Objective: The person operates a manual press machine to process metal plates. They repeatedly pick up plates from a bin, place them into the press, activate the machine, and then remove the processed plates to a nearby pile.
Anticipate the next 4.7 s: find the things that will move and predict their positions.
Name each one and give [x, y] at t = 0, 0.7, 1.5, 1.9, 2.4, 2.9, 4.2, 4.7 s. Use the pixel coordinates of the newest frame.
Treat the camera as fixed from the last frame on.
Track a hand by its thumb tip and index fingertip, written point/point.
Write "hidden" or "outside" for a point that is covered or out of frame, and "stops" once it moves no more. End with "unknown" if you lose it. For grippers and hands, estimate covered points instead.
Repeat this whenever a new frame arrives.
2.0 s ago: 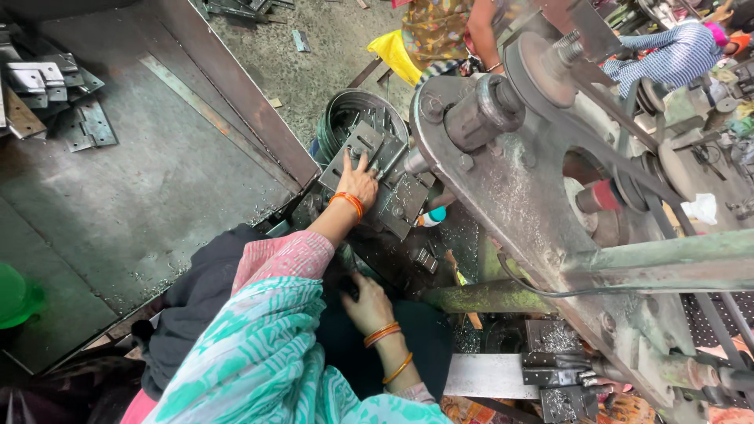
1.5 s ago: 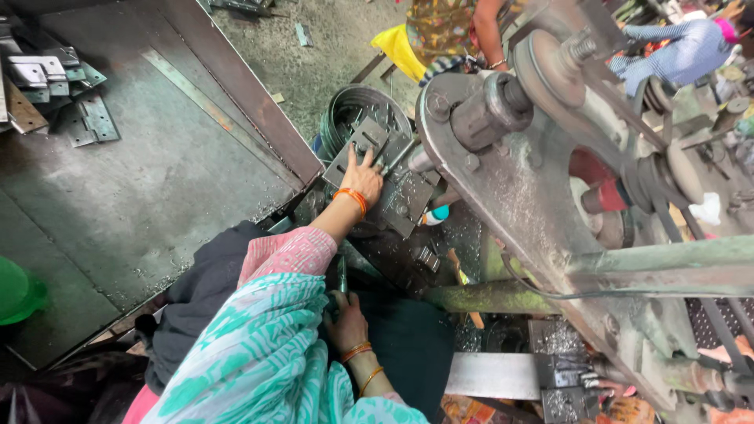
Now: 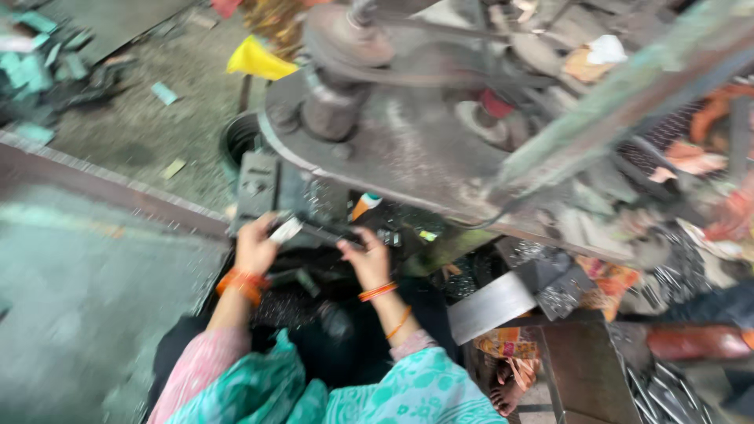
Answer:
bent metal lever with black grip: [311, 286] [317, 271] [328, 303] [326, 297] [327, 313] [329, 313] [348, 281] [335, 287]
steel hinge plate: [320, 232] [293, 208] [291, 202] [292, 193] [291, 190] [290, 174] outside outside
steel hinge plate: hidden hidden hidden hidden hidden hidden [51, 274] [168, 316]
left hand: [282, 236]/[290, 217] [304, 249]/[301, 223] [301, 225]/[301, 219] [304, 220]/[302, 217] [310, 218]/[306, 215] [308, 208]/[305, 198] [93, 289]/[72, 289] [179, 341]/[172, 323]
right hand: [340, 242]/[347, 228] [318, 277]/[320, 252] [330, 336]/[328, 308] [325, 322]/[324, 293] [324, 346]/[321, 319] [324, 346]/[320, 315] [350, 295]/[346, 276] [335, 300]/[334, 283]

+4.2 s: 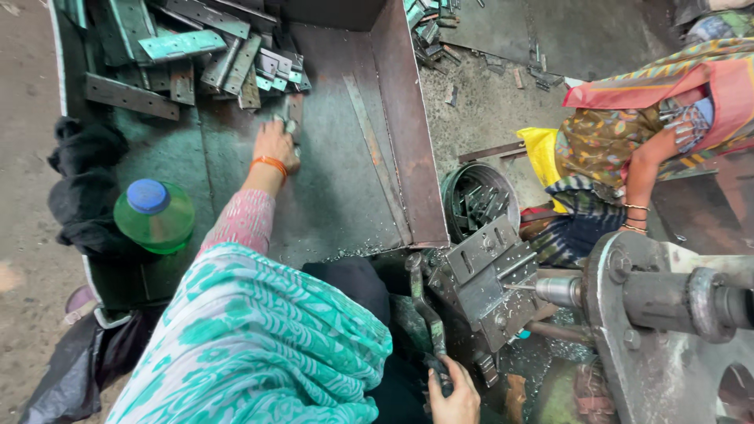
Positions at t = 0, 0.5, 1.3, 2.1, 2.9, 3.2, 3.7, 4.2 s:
bent metal lever with black grip: [438, 357] [439, 359] [437, 353] [419, 346] [411, 350] [402, 354] [390, 359] [410, 353]
steel hinge plate: [291, 118] [310, 221] [416, 217] [481, 265] [485, 265] [491, 267] [492, 265] [494, 261]
left hand: [295, 151]/[285, 137] [295, 242]/[307, 228] [414, 226]/[418, 197] [427, 290]/[454, 287] [454, 277]/[468, 267] [459, 281]/[466, 271] [461, 280]/[466, 273] [466, 277]/[469, 265]
right hand: [431, 369]/[442, 353] [431, 368]/[441, 353] [424, 364]/[433, 349] [391, 371]/[411, 347] [385, 372]/[403, 350] [374, 378]/[397, 355] [362, 378]/[384, 357] [386, 374]/[406, 352]

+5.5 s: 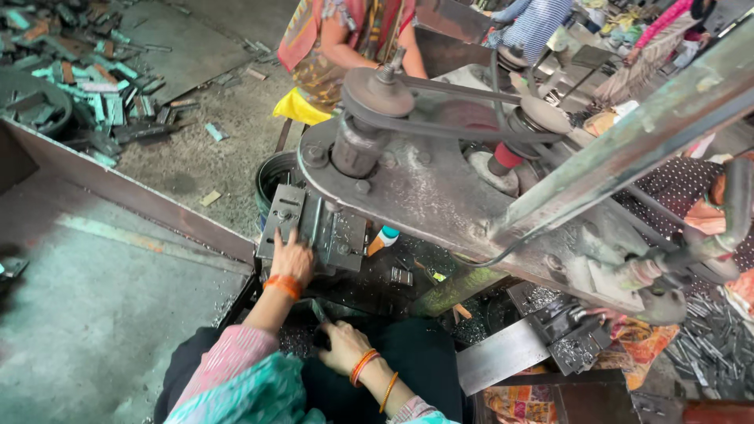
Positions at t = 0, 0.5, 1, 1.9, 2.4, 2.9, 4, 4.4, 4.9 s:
bent metal lever with black grip: [322, 324] [316, 324] [320, 326] [328, 298] [330, 330] [332, 321] [335, 338] [330, 349] [333, 326]
steel hinge plate: [316, 224] [307, 240] [324, 263] [314, 246] [314, 239] [314, 236] [311, 226] [312, 216] [317, 208]
left hand: [308, 260]/[305, 255] [292, 272]/[296, 256] [290, 267]/[288, 254] [314, 287]/[313, 259] [313, 273]/[315, 249] [313, 268]/[316, 252] [317, 252]/[316, 243] [321, 241]/[320, 237] [325, 243]/[323, 236]
right hand: [321, 354]/[322, 329] [309, 356]/[314, 331] [339, 282]/[351, 259] [336, 306]/[336, 282] [331, 367]/[334, 329] [333, 348]/[334, 322] [333, 367]/[335, 336] [325, 382]/[325, 350] [337, 347]/[339, 321]

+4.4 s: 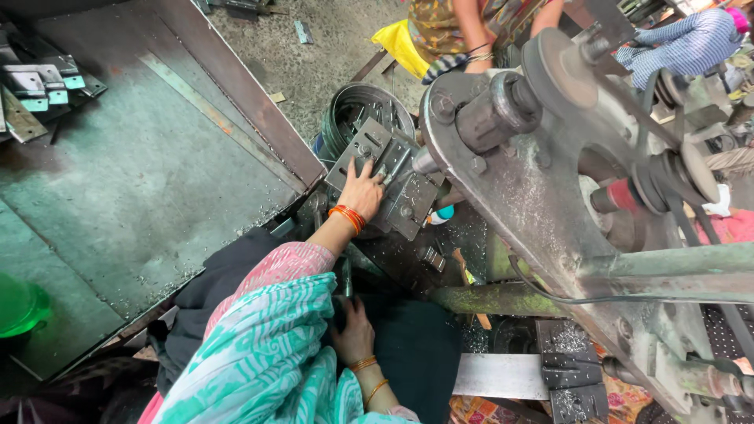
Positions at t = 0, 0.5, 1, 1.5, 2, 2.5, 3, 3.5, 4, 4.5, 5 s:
bent metal lever with black grip: [346, 296] [362, 278] [358, 295] [365, 273] [387, 281] [376, 276] [369, 276] [370, 270] [370, 267] [367, 267] [351, 292]
steel hinge plate: [395, 166] [403, 161] [404, 160] [140, 152] [3, 114] [23, 121] stops
steel hinge plate: hidden hidden hidden hidden hidden [174, 189] [233, 228] [214, 208] [339, 171] [395, 172] [400, 172]
left hand: [380, 192]/[379, 188] [383, 196]/[382, 188] [385, 190]/[388, 178] [178, 155]/[168, 149] [72, 138]/[26, 157] [171, 210]/[134, 192] [212, 234]/[218, 220] [190, 219]/[188, 187] [320, 172]/[317, 136] [357, 217]/[363, 202] [363, 214]/[374, 194]
right hand: [331, 322]/[342, 294] [358, 298]/[368, 275] [344, 323]/[354, 296] [365, 282]/[371, 265] [389, 296]/[392, 277] [376, 286]/[381, 269] [367, 286]/[372, 271] [364, 284]/[370, 269] [361, 282]/[368, 266] [354, 291]/[363, 264] [334, 319]/[343, 292]

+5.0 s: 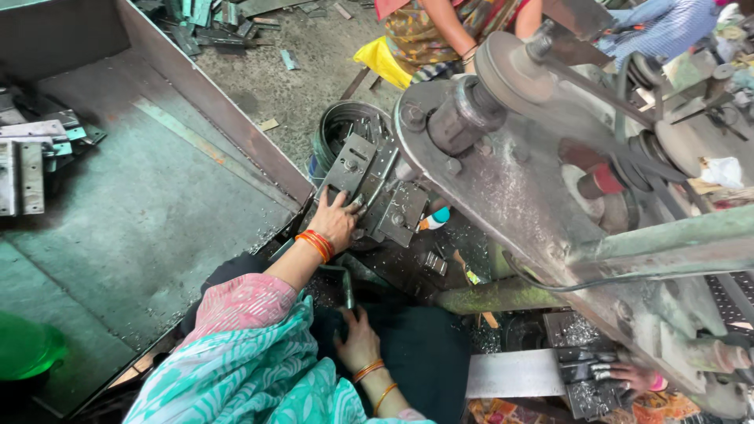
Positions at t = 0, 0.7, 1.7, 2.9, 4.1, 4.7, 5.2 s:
bent metal lever with black grip: [348, 306] [348, 296] [349, 299] [352, 289] [352, 282] [358, 256] [353, 301]
steel hinge plate: [379, 183] [368, 185] [377, 180] [376, 173] [386, 224] [366, 204] [371, 197]
left hand: [349, 228]/[358, 207] [352, 216]/[350, 210] [362, 207]/[361, 203] [365, 208]/[361, 205] [348, 210]/[348, 192] [348, 238]/[356, 218] [354, 227]/[356, 217]
right hand: [333, 335]/[340, 307] [340, 323]/[347, 297] [341, 329]/[347, 299] [344, 309]/[349, 289] [400, 242]/[410, 231] [358, 268]/[364, 246] [340, 330]/[346, 301]

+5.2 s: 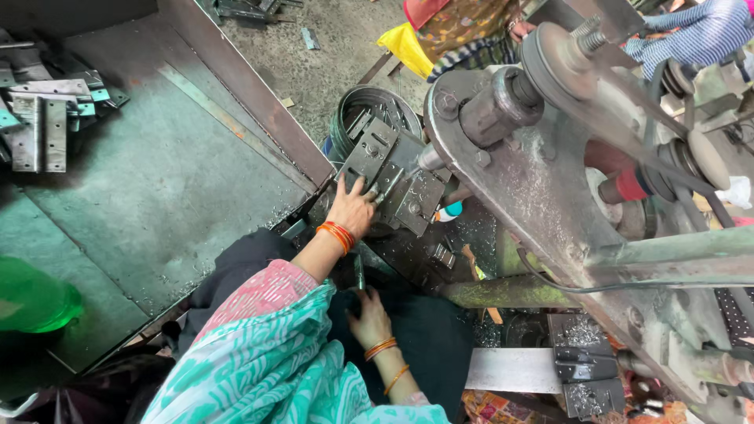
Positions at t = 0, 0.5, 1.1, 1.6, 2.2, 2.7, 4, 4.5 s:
bent metal lever with black grip: [359, 290] [356, 299] [351, 299] [362, 295] [378, 272] [382, 274] [368, 272] [367, 283]
steel hinge plate: [388, 188] [391, 182] [398, 174] [404, 163] [284, 138] [55, 144] hidden hidden
left hand: [368, 216]/[370, 207] [376, 207]/[375, 201] [379, 205]/[378, 199] [385, 198]/[383, 191] [286, 156]/[286, 146] [36, 162]/[18, 188] [363, 227]/[369, 209] [370, 217]/[378, 202]
right hand: [346, 317]/[354, 289] [340, 322]/[348, 295] [333, 326]/[344, 299] [348, 320]/[360, 289] [377, 285]/[382, 265] [379, 287]/[383, 270] [363, 285]/[369, 270] [358, 312]/[365, 284]

